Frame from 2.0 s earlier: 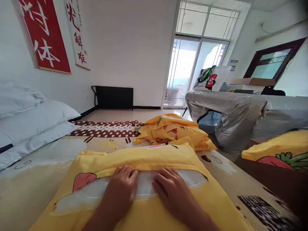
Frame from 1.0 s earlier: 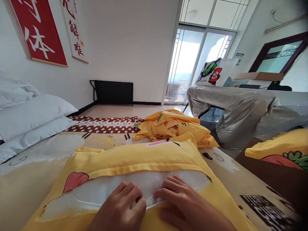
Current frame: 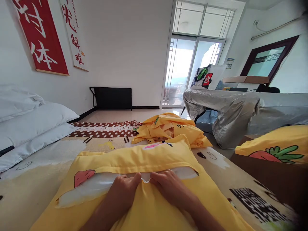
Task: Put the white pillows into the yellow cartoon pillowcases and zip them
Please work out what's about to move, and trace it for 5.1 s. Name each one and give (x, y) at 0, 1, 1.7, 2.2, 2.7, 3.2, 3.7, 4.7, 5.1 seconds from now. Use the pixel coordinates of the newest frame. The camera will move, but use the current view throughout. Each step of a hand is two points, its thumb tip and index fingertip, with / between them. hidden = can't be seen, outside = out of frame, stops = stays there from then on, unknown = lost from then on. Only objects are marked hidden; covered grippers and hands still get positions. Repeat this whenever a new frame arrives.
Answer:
white pillow in yellow cartoon pillowcase: (142, 186) (150, 196) (147, 195) (141, 172) (137, 173) (143, 168) (144, 169) (145, 172) (147, 172)
left hand: (137, 182)/(139, 186) (102, 167)/(100, 173) (85, 140)/(84, 148) (108, 160)/(108, 158) (104, 173)/(105, 177) (88, 176)/(93, 173) (86, 176)/(90, 179) (79, 187)/(78, 199) (91, 188)/(95, 190)
right hand: (153, 180)/(154, 188) (187, 160)/(187, 165) (193, 137)/(188, 138) (188, 150)/(188, 152) (113, 169)/(108, 172) (120, 171)/(117, 179) (120, 171)/(117, 180) (122, 178)/(118, 187) (121, 179)/(117, 188)

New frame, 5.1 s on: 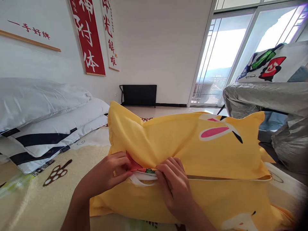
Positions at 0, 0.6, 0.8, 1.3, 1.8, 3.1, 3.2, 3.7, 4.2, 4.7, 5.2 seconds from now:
white pillow in yellow cartoon pillowcase: (188, 172) (188, 173) (187, 173) (186, 172) (176, 173) (177, 177) (177, 177) (176, 177) (168, 171) (165, 171) (165, 171)
left hand: (133, 171)/(135, 173) (125, 171)/(132, 173) (124, 173)/(127, 178) (150, 181)/(151, 174) (145, 172)/(144, 181) unknown
right hand: (160, 171)/(157, 178) (158, 172)/(155, 179) (158, 174)/(155, 180) (157, 175)/(154, 182) (166, 174)/(161, 174) (230, 178)/(233, 191) (234, 179)/(239, 193) (251, 183)/(259, 203) (234, 174)/(236, 188) (225, 180)/(223, 181) (224, 177)/(223, 180)

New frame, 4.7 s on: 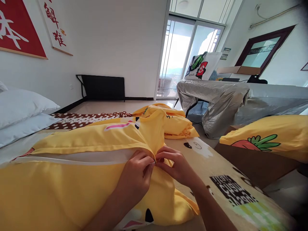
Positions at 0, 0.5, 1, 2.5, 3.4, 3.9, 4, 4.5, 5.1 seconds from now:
white pillow in yellow cartoon pillowcase: (96, 173) (96, 173) (95, 175) (96, 175) (97, 176) (95, 177) (95, 177) (101, 177) (125, 176)
left hand: (153, 163)/(158, 170) (147, 164)/(153, 164) (151, 161)/(151, 168) (137, 155)/(141, 162) (152, 169)/(158, 168) (143, 161)/(146, 167) (139, 159)/(142, 166) (114, 153)/(113, 159) (109, 147)/(111, 151)
right hand: (156, 163)/(155, 164) (156, 160)/(155, 163) (157, 161)/(156, 166) (163, 157)/(163, 164) (156, 153)/(156, 160) (154, 161)/(149, 164) (151, 164)/(147, 163) (151, 162)/(146, 158) (183, 141)/(177, 138)

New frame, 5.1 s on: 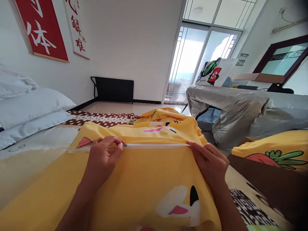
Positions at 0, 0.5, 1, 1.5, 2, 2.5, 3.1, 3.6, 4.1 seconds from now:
white pillow in yellow cartoon pillowcase: (135, 173) (121, 177) (116, 181) (119, 175) (107, 176) (112, 177) (123, 171) (127, 168) (125, 169)
left hand: (123, 144)/(123, 148) (120, 146)/(121, 151) (113, 148)/(115, 154) (108, 152)/(109, 159) (84, 154)/(87, 160) (85, 157)/(87, 164) (71, 156)/(71, 163) (60, 155)/(62, 160) (65, 156)/(68, 161)
right hand: (192, 147)/(186, 143) (168, 170)/(162, 159) (122, 149)/(119, 154) (120, 153)/(113, 157) (108, 158)/(99, 158) (99, 158)/(95, 164) (97, 163)/(85, 169) (90, 164)/(80, 173) (89, 164)/(81, 175)

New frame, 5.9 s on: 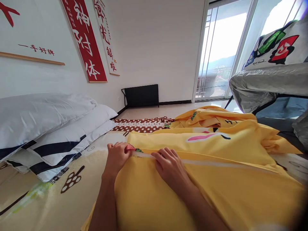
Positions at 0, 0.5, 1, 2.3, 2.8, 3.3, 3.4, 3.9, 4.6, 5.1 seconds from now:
white pillow in yellow cartoon pillowcase: (190, 176) (178, 184) (184, 188) (176, 200) (182, 221) (187, 220) (183, 218) (189, 201) (179, 189) (173, 192)
left hand: (129, 149)/(127, 155) (129, 149)/(130, 153) (141, 154)/(143, 155) (137, 167)/(132, 165) (117, 148)/(113, 152) (136, 164)/(130, 164) (143, 176)/(137, 172) (147, 140)/(142, 139) (158, 146)/(157, 150) unknown
right hand: (160, 159)/(154, 157) (189, 154)/(186, 157) (254, 171)/(252, 175) (215, 182)/(217, 176) (262, 168)/(254, 166) (264, 185)/(271, 189) (243, 195)/(253, 199) (194, 139)/(189, 138) (192, 147)/(192, 152) (234, 159)/(227, 157)

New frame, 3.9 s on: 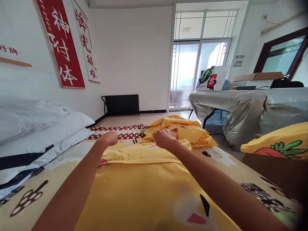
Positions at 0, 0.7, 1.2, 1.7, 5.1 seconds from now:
white pillow in yellow cartoon pillowcase: (147, 185) (145, 183) (143, 190) (144, 189) (143, 178)
left hand: (119, 143)/(115, 143) (131, 149)/(130, 153) unknown
right hand: (152, 139)/(150, 139) (156, 147)/(157, 151) (184, 153)/(181, 153) (191, 156)/(188, 155) (183, 151)/(183, 153)

